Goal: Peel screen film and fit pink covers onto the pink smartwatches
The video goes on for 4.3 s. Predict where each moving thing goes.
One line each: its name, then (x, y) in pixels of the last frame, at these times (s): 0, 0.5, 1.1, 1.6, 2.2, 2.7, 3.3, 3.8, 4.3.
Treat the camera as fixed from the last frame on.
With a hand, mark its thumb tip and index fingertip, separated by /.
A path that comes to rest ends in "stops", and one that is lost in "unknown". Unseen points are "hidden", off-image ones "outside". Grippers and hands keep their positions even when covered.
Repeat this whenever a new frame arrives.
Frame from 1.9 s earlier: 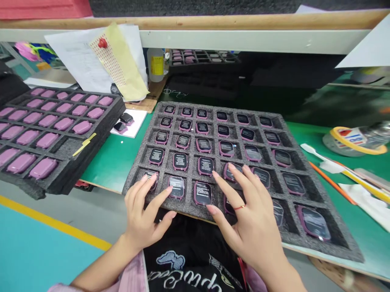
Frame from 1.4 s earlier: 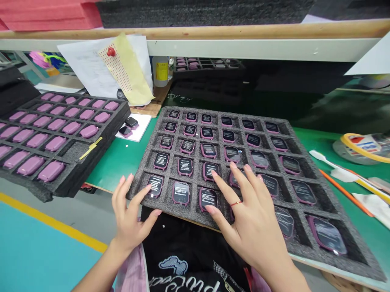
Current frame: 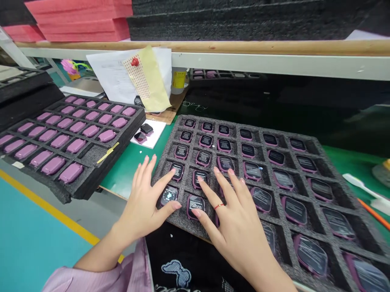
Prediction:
left hand: (178, 201)/(175, 170) (181, 201)/(175, 166) (183, 188)/(177, 156) (189, 174)/(182, 149) (193, 172)/(181, 146) (234, 198)/(229, 162) (223, 167)/(211, 138) (216, 157)/(207, 134) (207, 155)/(202, 134)
right hand: (196, 206)/(201, 179) (217, 211)/(217, 181) (216, 189)/(213, 160) (212, 177)/(211, 150) (260, 181)/(256, 154) (264, 187)/(257, 164) (233, 164)/(231, 145) (235, 158)/(234, 139) (227, 157)/(227, 139)

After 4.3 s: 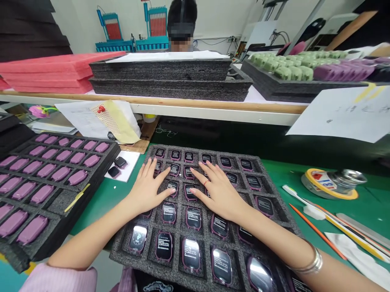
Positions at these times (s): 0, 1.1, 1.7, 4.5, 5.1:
gray foam tray of smartwatches: (204, 205) (204, 205) (204, 205) (198, 197) (207, 195)
left hand: (174, 189)/(170, 167) (161, 184)/(155, 165) (165, 167)/(158, 152) (139, 194)/(135, 191) (162, 179)/(155, 165)
right hand: (190, 188)/(190, 169) (186, 176)/(189, 160) (186, 170)/(192, 156) unknown

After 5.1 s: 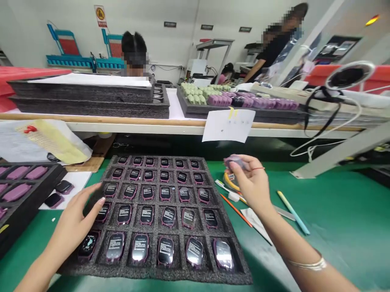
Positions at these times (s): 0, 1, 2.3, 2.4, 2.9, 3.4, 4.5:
gray foam tray of smartwatches: (155, 204) (146, 209) stops
pink smartwatch with pink cover: (235, 162) (149, 205) (156, 199) (156, 200) (152, 201) (157, 206) (150, 203)
left hand: (108, 199)/(104, 185) (147, 185)/(158, 201) (166, 231)/(153, 168) (167, 235)/(156, 172) (160, 210)/(163, 197) (160, 215)/(165, 190) (141, 187)/(160, 202)
right hand: (224, 163)/(225, 159) (147, 210)/(139, 187) (152, 209)/(154, 171) (153, 208)/(154, 172) (154, 208)/(148, 179) (158, 209)/(167, 195) (159, 203)/(158, 207)

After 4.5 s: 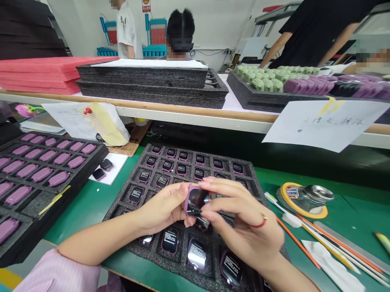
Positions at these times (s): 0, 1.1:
left hand: (188, 182)/(204, 203) (188, 182)/(213, 192)

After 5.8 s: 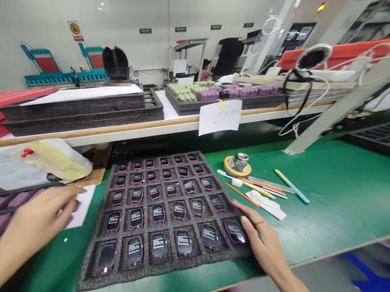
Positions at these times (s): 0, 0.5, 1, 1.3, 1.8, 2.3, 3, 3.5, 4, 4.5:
gray foam tray of smartwatches: (166, 203) (163, 203) (169, 220) stops
orange stick tool: (241, 194) (236, 177) (225, 186) (212, 152) (212, 154) (211, 152) (207, 152) (217, 162) stops
pink smartwatch with black screen: (192, 157) (192, 157) (192, 157) (192, 157) (196, 161) (198, 164) stops
pink smartwatch with black screen: (199, 170) (199, 170) (199, 170) (199, 170) (199, 170) (199, 170) (199, 170) (210, 180) (205, 177) (204, 180)
pink smartwatch with black screen: (179, 160) (179, 160) (179, 160) (179, 160) (179, 160) (179, 160) (179, 160) (179, 160) (179, 160) (185, 167)
right hand: (241, 213)/(232, 203) (233, 183)/(237, 187) (228, 186)/(222, 182) (208, 158)/(203, 155) (203, 149)/(200, 149) (199, 151)/(198, 151) (196, 154)/(196, 153) (205, 159)/(203, 159) (204, 164)/(202, 165) (204, 163)/(202, 163)

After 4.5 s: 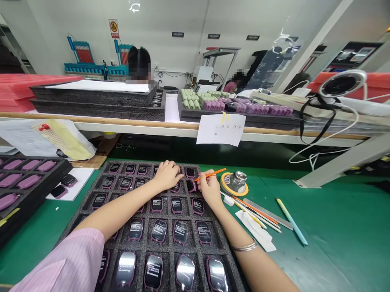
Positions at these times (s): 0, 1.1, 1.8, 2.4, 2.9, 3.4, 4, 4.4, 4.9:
orange stick tool: (211, 174) (191, 164) (200, 172) (194, 177) (196, 177) (199, 186) (195, 190) (231, 182) (229, 195)
left hand: (186, 175)/(181, 174) (176, 178)/(175, 164) (179, 196)/(180, 188) (178, 194)/(177, 178) (185, 201)/(181, 194) (180, 214)/(180, 204) (180, 215)/(177, 199) (188, 216)/(186, 203) (203, 218)/(204, 209)
right hand: (197, 171)/(197, 171) (179, 162)/(178, 161) (188, 169)/(186, 170) (182, 176)/(182, 178) (183, 175)/(183, 177) (186, 184)/(189, 189) (181, 190)/(187, 195) (211, 176)/(213, 182) (216, 187)/(214, 191)

